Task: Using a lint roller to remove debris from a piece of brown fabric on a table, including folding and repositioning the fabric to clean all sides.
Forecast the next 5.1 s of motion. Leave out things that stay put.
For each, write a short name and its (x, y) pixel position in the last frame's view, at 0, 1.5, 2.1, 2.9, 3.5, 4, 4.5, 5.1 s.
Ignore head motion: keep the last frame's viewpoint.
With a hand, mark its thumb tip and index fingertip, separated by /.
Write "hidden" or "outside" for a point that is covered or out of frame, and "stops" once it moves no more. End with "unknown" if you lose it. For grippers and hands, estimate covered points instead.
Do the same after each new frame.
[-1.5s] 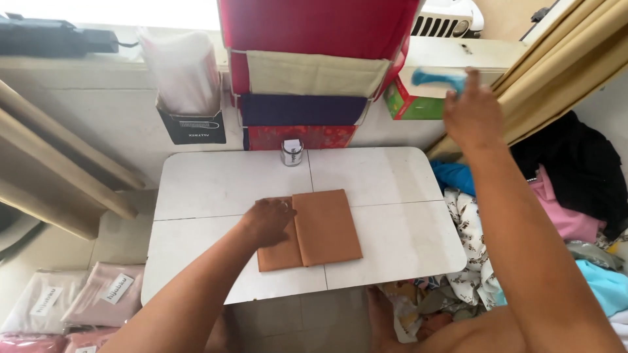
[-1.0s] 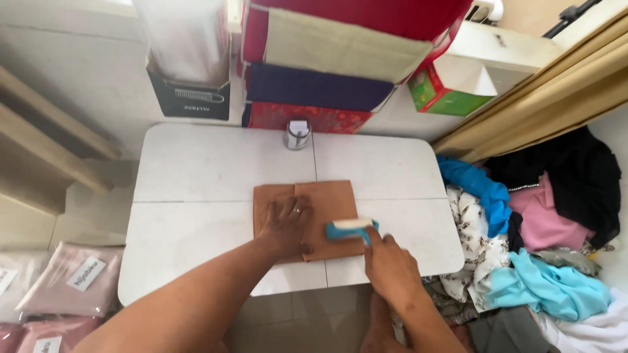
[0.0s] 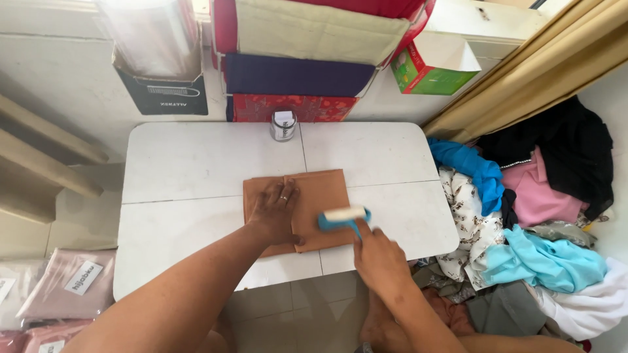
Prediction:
blue-handled lint roller: (345, 219) (303, 169) (331, 254) (283, 201) (330, 102) (446, 50) (439, 67) (439, 67)
left hand: (301, 242)/(293, 190) (262, 205)/(274, 164) (271, 215)/(290, 206) (222, 193)/(233, 183) (239, 196)/(252, 186) (286, 222)/(298, 200) (254, 225)/(218, 212) (260, 207)/(246, 211)
right hand: (357, 237)/(358, 219) (312, 195)/(315, 176) (356, 272)/(344, 248) (311, 200)/(290, 194) (372, 123)/(361, 99) (464, 62)/(467, 42) (294, 204)/(291, 179) (287, 208)/(283, 180)

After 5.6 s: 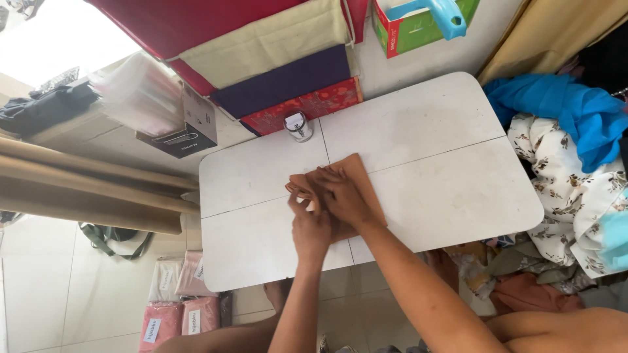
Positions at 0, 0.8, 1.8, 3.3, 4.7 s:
blue-handled lint roller: (434, 10) (434, 10) (434, 10) (358, 244) (401, 42)
folded brown fabric: (337, 199) (337, 198) (355, 201) stops
left hand: (324, 217)/(297, 194) (350, 237)/(353, 226) (352, 225)/(335, 190) (312, 181)/(318, 172) (351, 205)/(327, 181)
right hand: (325, 193)/(310, 181) (321, 178)/(318, 170) (419, 4)/outside (363, 262)/(364, 241) (439, 86)/(442, 42)

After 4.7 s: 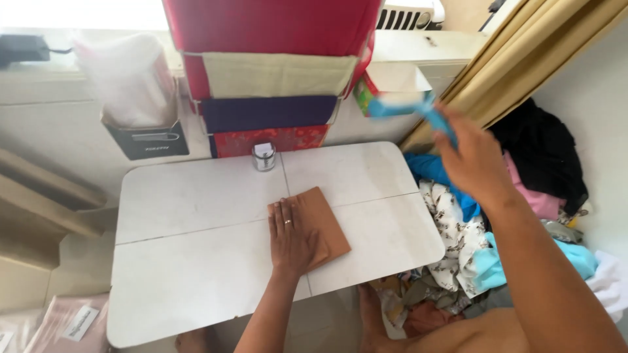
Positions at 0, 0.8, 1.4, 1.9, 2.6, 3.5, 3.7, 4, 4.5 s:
folded brown fabric: (310, 229) (310, 229) (313, 228) (321, 239) (307, 219) (317, 241) (317, 246) (312, 237) (337, 203)
left hand: (315, 233)/(293, 209) (323, 235)/(308, 208) (294, 229)/(260, 220) (305, 223)/(292, 223) (277, 212)/(278, 213) (288, 249)/(284, 237) (287, 248)/(284, 237) (275, 239)/(275, 232) (280, 254)/(282, 205)
right hand: (433, 139)/(433, 113) (400, 89)/(432, 58) (317, 234)/(341, 223) (328, 237)/(323, 219) (336, 228)/(328, 210) (341, 241)/(337, 225) (343, 241)/(339, 229) (348, 234)/(340, 221) (370, 210)/(368, 190)

